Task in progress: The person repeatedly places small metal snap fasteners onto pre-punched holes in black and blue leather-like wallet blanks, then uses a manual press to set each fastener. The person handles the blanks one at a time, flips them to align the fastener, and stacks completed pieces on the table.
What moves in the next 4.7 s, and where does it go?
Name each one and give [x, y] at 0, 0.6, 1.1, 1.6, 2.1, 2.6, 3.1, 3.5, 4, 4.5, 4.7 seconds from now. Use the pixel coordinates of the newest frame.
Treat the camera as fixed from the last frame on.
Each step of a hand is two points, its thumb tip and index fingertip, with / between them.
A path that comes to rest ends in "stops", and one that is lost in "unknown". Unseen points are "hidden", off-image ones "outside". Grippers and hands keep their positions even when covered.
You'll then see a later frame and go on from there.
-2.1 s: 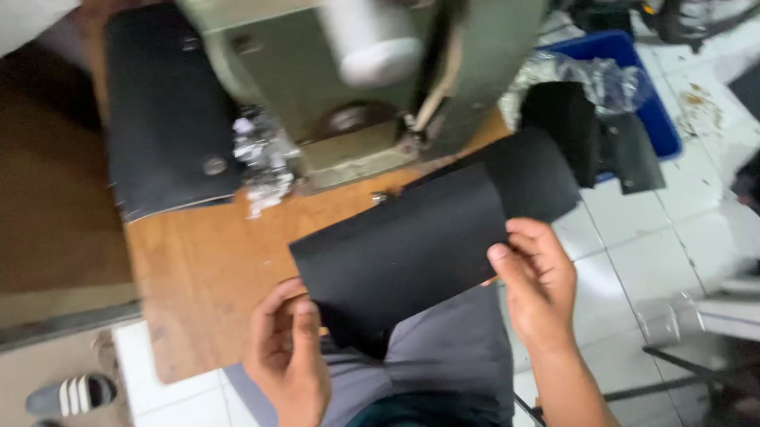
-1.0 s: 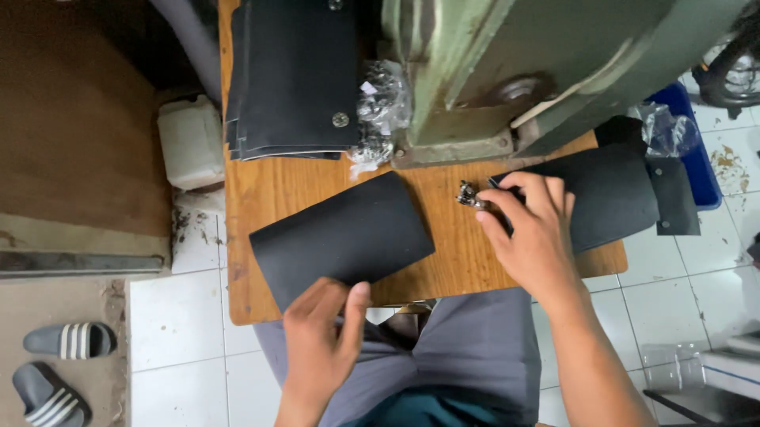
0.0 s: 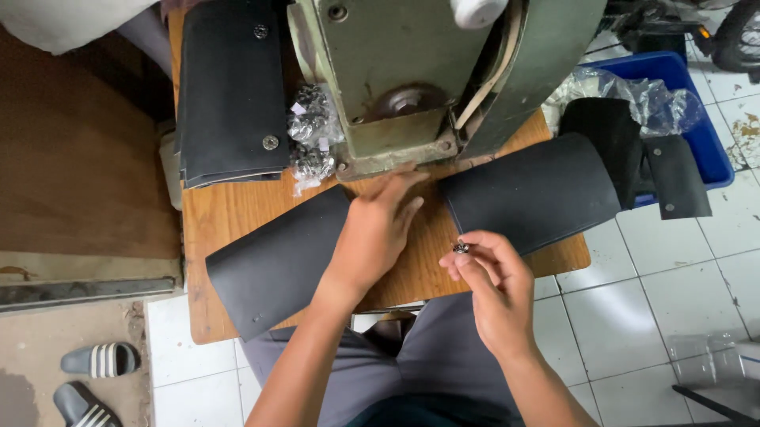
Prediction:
clump of metal snap fasteners: [415, 217] [423, 177] stops
round metal snap fastener: [461, 248] [415, 265] [390, 279] [385, 282] [382, 294] [355, 300] [330, 289] [336, 294] [333, 300] [304, 342] [304, 350]
round metal snap fastener: hidden hidden hidden hidden hidden [432, 247] [421, 163] stops
left hand: [417, 206]/[422, 174] [410, 272]/[409, 260] [377, 278]/[377, 278] [371, 276]/[371, 280] [368, 292]/[369, 292] [350, 290]/[350, 292] [322, 287]/[324, 289] [321, 298]/[319, 296] [288, 325]/[282, 300] [281, 356]/[279, 346] [284, 360]/[278, 354]
right hand: [463, 264]/[460, 243] [428, 280]/[415, 254] [399, 296]/[399, 275] [396, 290]/[391, 278] [401, 289]/[390, 292] [423, 263]/[419, 247] [416, 211]/[413, 198] [346, 308]/[342, 285] [334, 314]/[336, 292] [321, 351]/[324, 325] [318, 360]/[319, 334]

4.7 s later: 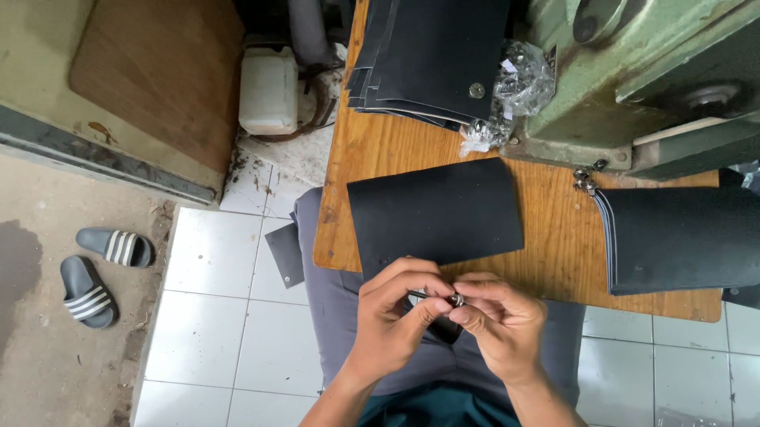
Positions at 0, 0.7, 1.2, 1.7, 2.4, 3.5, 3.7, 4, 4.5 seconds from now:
black and blue leather wallet blank: [436, 216] [436, 216] [436, 216] [451, 213] [447, 202] [453, 204] stops
round metal snap fastener: [456, 300] [460, 307] [473, 284] [460, 253] [442, 274] [455, 273] [461, 272] [472, 282] [460, 285]
left hand: [452, 303]/[448, 295] [449, 297]/[450, 300] [359, 245]/[340, 223] [381, 259]/[376, 248] [408, 266]/[416, 263] [432, 284]/[436, 288] [429, 283]/[434, 287] [444, 295]/[444, 275] [438, 281]/[443, 290]
right hand: [450, 316]/[459, 291] [456, 321]/[467, 304] [469, 298]/[479, 277] [464, 264]/[467, 249] [446, 279]/[446, 273] [463, 280]/[489, 214] [468, 281]/[496, 212] [473, 288]/[500, 213] [463, 288]/[464, 280]

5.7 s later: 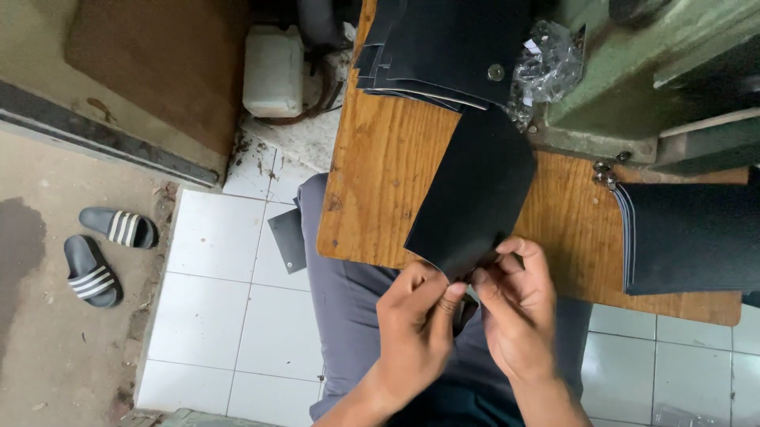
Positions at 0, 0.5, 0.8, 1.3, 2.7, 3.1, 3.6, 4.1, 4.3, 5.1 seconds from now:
black and blue leather wallet blank: [473, 196] [473, 195] [465, 198] [457, 175] [454, 158] [454, 158] [454, 158] [444, 162] [448, 204] [477, 217]
round metal snap fastener: [468, 280] [459, 268] [435, 268] hidden [398, 207] [398, 207] [400, 229] [402, 249] [403, 257] [463, 278]
round metal snap fastener: [623, 157] [623, 157] [623, 157] [623, 157] [629, 141] [647, 162] [549, 236] [587, 254] [580, 250] [550, 210]
left hand: [460, 286]/[461, 292] [463, 279]/[450, 278] [429, 273]/[422, 281] [401, 237]/[382, 252] [348, 215]/[342, 196] [362, 220]/[358, 201] [454, 213]/[461, 190] [530, 183]/[546, 153] [565, 179]/[536, 161] [567, 147]/[528, 166]
right hand: [477, 284]/[497, 249] [466, 280]/[485, 255] [461, 287]/[469, 248] [556, 241]/[562, 217] [631, 148]/[641, 140] [635, 178]/[664, 171] [548, 254]/[559, 234] [587, 269]/[601, 253] [584, 258]/[583, 248] [555, 209]/[554, 206]

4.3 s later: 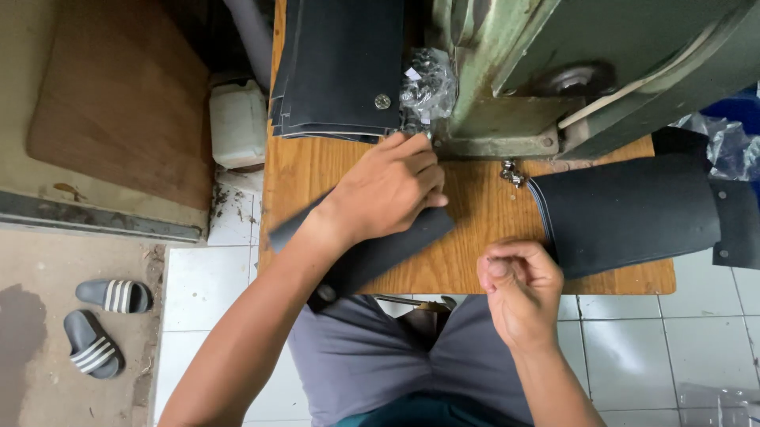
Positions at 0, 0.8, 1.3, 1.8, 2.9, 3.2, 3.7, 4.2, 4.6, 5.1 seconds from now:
black and blue leather wallet blank: [362, 237] [382, 247] [383, 247] [379, 249] [389, 259] [389, 260] [401, 258] [379, 220] [375, 220] [383, 217]
round metal snap fastener: [325, 293] [376, 305] [382, 303] [378, 304] [392, 315] [392, 321] [426, 302] hidden hidden hidden
round metal snap fastener: [490, 260] [455, 227] [459, 225] [455, 230] [447, 219] [449, 222] [433, 226] hidden hidden hidden
left hand: [452, 200]/[427, 188] [438, 176]/[416, 195] [438, 175]/[420, 198] [437, 182]/[415, 204] [437, 187]/[423, 207] [438, 191]/[429, 210] [405, 226]/[400, 206] [298, 262]/[301, 248] [314, 258]/[295, 213] [325, 264]/[303, 209]
right hand: [492, 267]/[492, 257] [459, 226]/[458, 224] [466, 226]/[465, 223] [460, 233]/[461, 228] [453, 221]/[475, 197] [456, 222]/[471, 190] [442, 262]/[451, 258] [373, 253]/[359, 247] [343, 262]/[344, 253] [345, 258]/[357, 251]

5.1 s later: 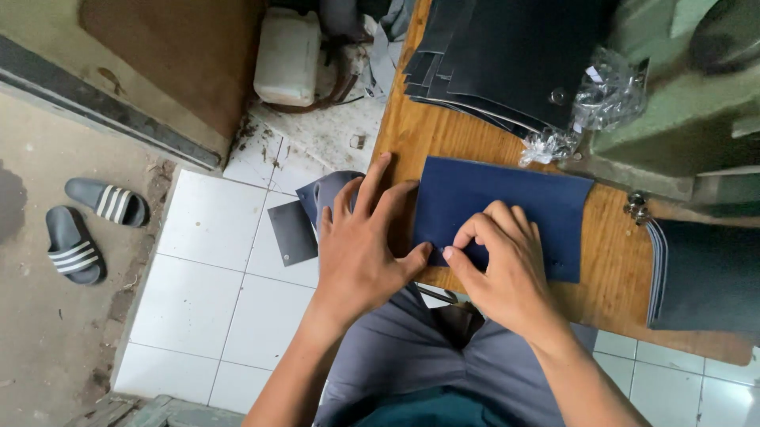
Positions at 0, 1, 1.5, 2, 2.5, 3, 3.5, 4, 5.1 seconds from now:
black and blue leather wallet blank: [501, 218] [503, 214] [496, 211] [495, 214] [491, 224] [476, 242] [471, 233] [466, 234] [463, 207]
left hand: [425, 253]/[415, 185] [425, 247]/[415, 182] [425, 257]/[426, 192] [421, 261]/[423, 194] [430, 290]/[419, 225] [405, 305]/[408, 316] [424, 294]/[434, 319] [416, 299]/[423, 313] [411, 224]/[391, 191]
right hand: [443, 251]/[461, 248] [455, 249]/[473, 252] [449, 246]/[451, 234] [436, 245]/[461, 239] [449, 295]/[444, 247] [448, 310]/[439, 296] [438, 284]/[440, 275] [443, 286]/[444, 267] [481, 293]/[476, 260]

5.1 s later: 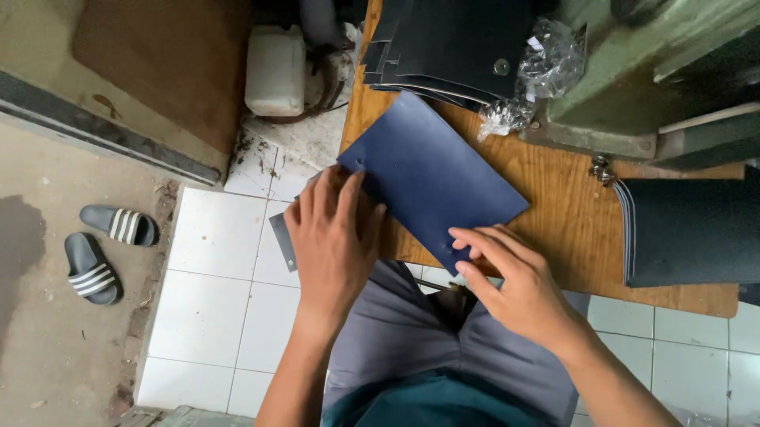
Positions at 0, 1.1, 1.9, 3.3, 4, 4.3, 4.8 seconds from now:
black and blue leather wallet blank: [432, 181] [434, 220] [433, 206] [431, 214] [429, 217] [426, 216] [447, 292]
left hand: [386, 203]/[363, 173] [351, 270]/[365, 272] [364, 252]/[363, 274] [369, 257]/[373, 277] [373, 271]/[380, 271] [375, 272]/[378, 265] [389, 258]/[382, 258]
right hand: [457, 263]/[448, 231] [394, 267]/[384, 250] [378, 226]/[387, 227] [387, 249]/[408, 229] [389, 252]/[409, 233] [385, 257]/[374, 234] [412, 268]/[421, 266]

